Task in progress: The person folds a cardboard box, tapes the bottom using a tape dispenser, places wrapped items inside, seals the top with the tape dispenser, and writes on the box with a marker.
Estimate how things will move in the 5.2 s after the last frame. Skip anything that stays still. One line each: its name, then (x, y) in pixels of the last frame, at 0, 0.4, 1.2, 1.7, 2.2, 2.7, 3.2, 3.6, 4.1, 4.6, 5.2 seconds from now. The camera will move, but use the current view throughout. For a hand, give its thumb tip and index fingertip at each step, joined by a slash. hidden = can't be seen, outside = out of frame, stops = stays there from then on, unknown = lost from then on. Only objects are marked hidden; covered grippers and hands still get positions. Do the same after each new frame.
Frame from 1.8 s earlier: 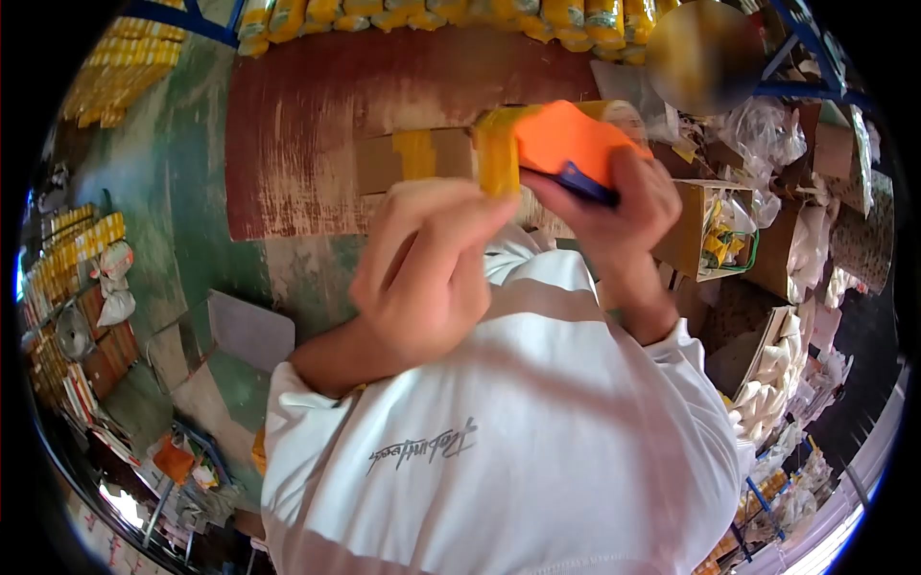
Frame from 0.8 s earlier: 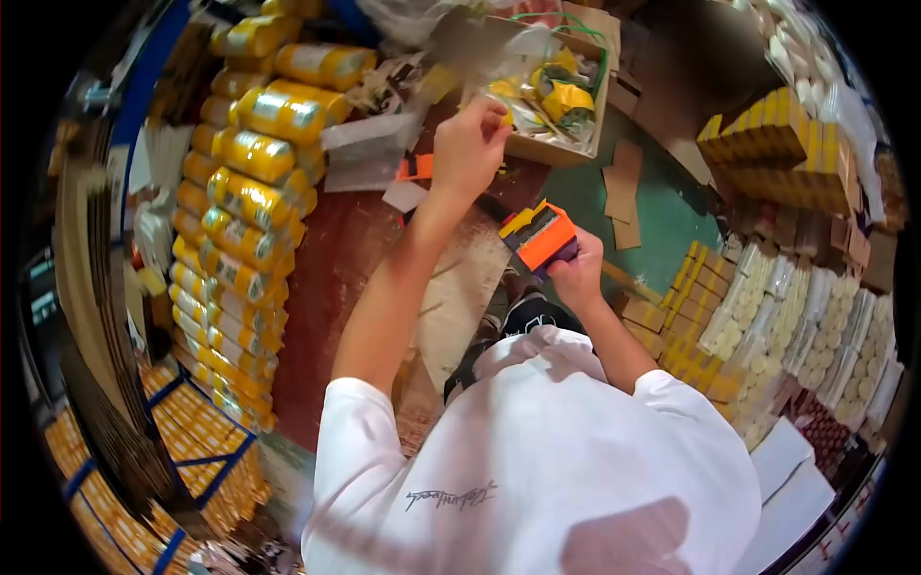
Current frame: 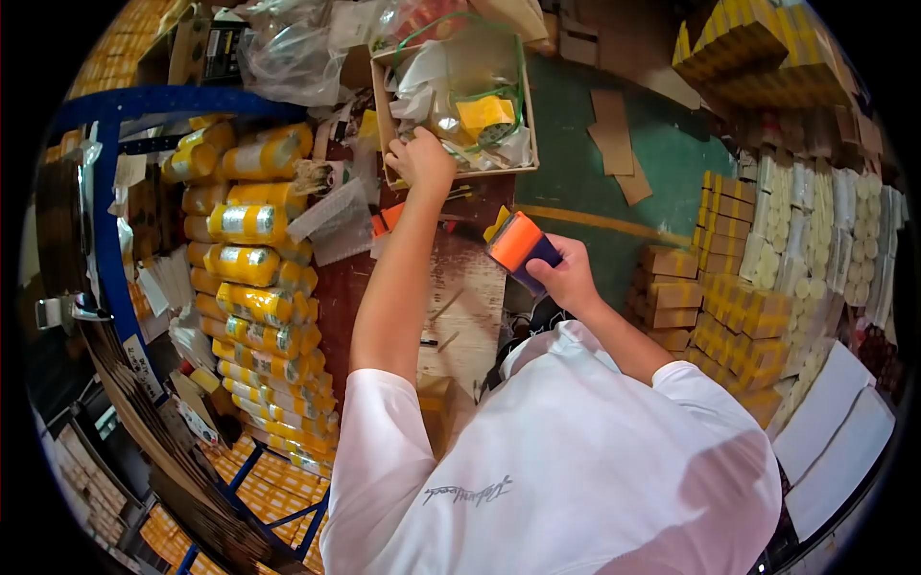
orange and blue tape dispenser: (521, 247) (520, 251) (505, 261) (497, 263) (443, 310) (408, 443) (398, 461) (396, 462) (402, 446) (399, 442) (398, 484)
scrap of yellow tape: hidden hidden (369, 132) (361, 137) (341, 189) hidden hidden hidden hidden hidden hidden
left hand: (435, 157)/(422, 145) (427, 157)/(418, 143) (386, 128)/(376, 130) (369, 146)/(353, 143) (396, 330)/(407, 325) (397, 450)/(400, 444) (412, 503)/(418, 499) (413, 489)/(418, 484) (418, 485)/(419, 491) (429, 456)/(384, 461) (425, 465)/(386, 471)
right hand: (522, 261)/(521, 256) (524, 268)/(520, 260) (513, 283)/(510, 272) (500, 288)/(502, 271) (458, 328)/(454, 285) (417, 453)/(410, 428) (399, 471)/(397, 445) (397, 471)/(397, 447) (404, 456)/(402, 430) (403, 453)/(404, 423) (399, 491)/(396, 463)

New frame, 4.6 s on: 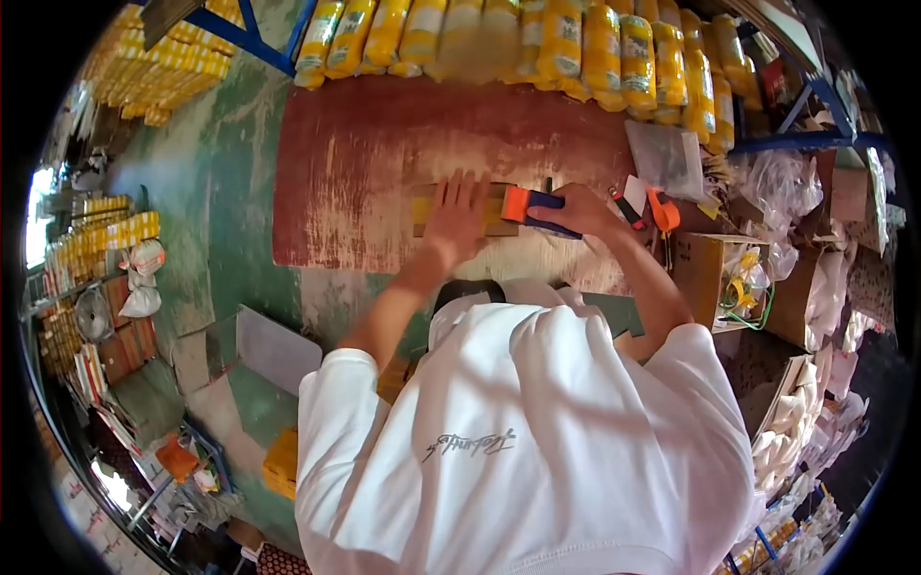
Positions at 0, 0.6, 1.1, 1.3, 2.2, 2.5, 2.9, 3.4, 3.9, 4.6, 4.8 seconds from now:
orange and blue tape dispenser: (528, 207) (511, 216) (428, 205) (430, 203) (484, 226) (544, 224) (550, 234) (578, 239) (524, 222) (514, 217) (522, 220)
cardboard box with yellow tape: (463, 210) (486, 218) (484, 226) (490, 227) (471, 227) (471, 226) (455, 225) (453, 224) (474, 221) (433, 220) (435, 222)
left hand: (487, 240)/(483, 175) (503, 244)/(496, 186) (440, 243)/(436, 201) (440, 236)/(437, 205) (437, 249)/(410, 197) (439, 248)/(413, 198) (507, 256)/(489, 204) (538, 251)/(534, 207) (483, 258)/(477, 191) (415, 251)/(389, 184) (421, 252)/(392, 186)
right hand: (531, 216)/(554, 218) (519, 223)/(554, 221) (424, 214)/(469, 205) (425, 214)/(468, 206) (485, 232)/(524, 227) (545, 233)/(569, 235) (554, 242)/(571, 242) (581, 248)/(587, 245) (530, 236)/(552, 225) (519, 225)/(548, 219) (527, 229)/(553, 225)

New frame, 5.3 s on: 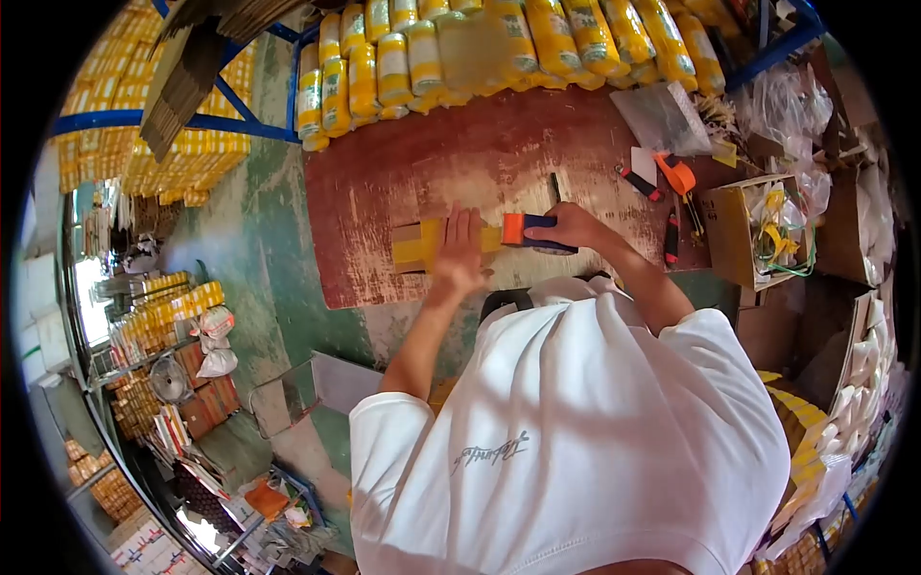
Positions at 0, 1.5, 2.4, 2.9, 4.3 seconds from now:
orange and blue tape dispenser: (525, 231) (561, 235) (587, 239) (602, 249) (652, 247)
cardboard box with yellow tape: (436, 244) (496, 248) (513, 242) (511, 246) (495, 242)
left hand: (490, 269)/(474, 210) (465, 274)/(435, 228) (571, 259)/(560, 213) (560, 263)/(574, 231) (467, 263)/(446, 213)
right hand: (529, 235)/(550, 236) (563, 244)/(589, 238) (599, 243)/(614, 239) (567, 249)/(578, 241) (546, 267)/(547, 214)

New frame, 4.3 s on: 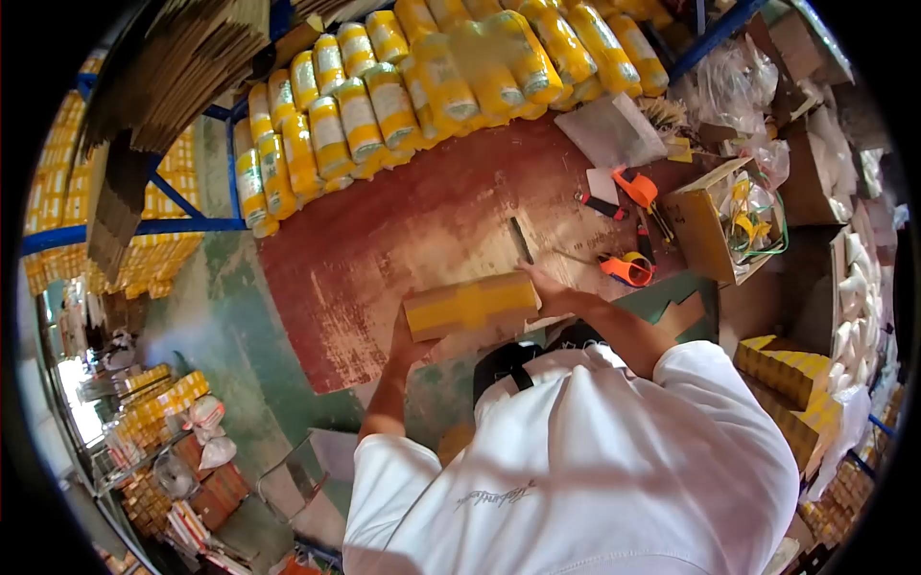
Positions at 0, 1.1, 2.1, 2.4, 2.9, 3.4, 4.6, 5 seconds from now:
cardboard box with yellow tape: (471, 306) (450, 306) stops
black marker: (522, 240) (529, 234) (525, 256) (505, 264) (499, 299) (486, 282) (501, 309) (503, 319)
black marker cap: hidden hidden hidden hidden (445, 302) (464, 305) (461, 311) (465, 331)
left hand: (447, 335)/(415, 290) (449, 342)/(423, 343) unknown
right hand: (526, 318)/(516, 264) (525, 244)/(540, 238) (518, 252)/(509, 254) (500, 265)/(501, 271) (494, 300)/(496, 290) (471, 284)/(477, 274) (496, 302)/(494, 305) (498, 314)/(500, 319)

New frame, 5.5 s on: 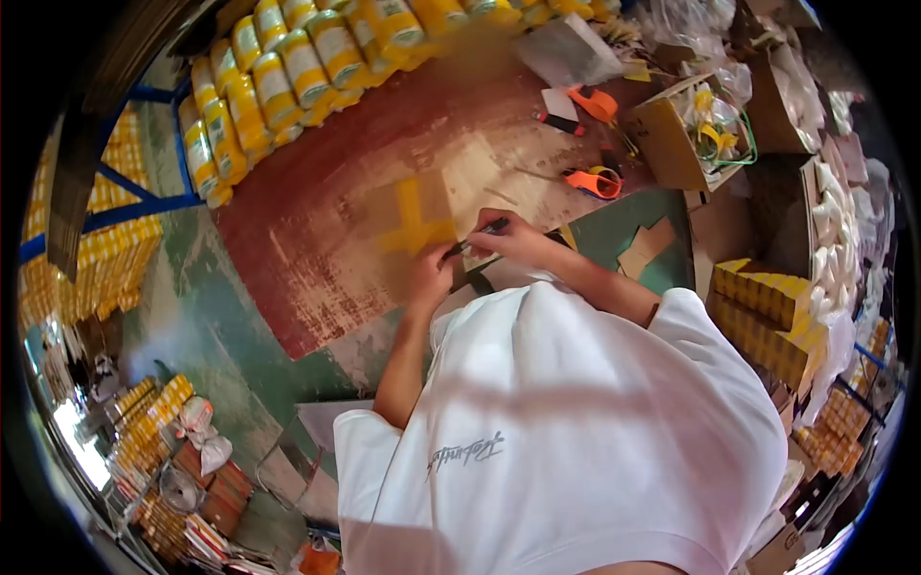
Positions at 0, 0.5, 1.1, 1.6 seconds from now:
cardboard box with yellow tape: (413, 230) (412, 236) (419, 239) (523, 257)
black marker: (479, 236) (483, 155) stops
left hand: (456, 254)/(456, 244) (394, 272)/(375, 273) (389, 242)/(399, 241) (511, 261)/(507, 245)
right hand: (473, 238)/(476, 240) (498, 182)/(483, 167) (439, 228)/(444, 223) (562, 268)/(571, 252)

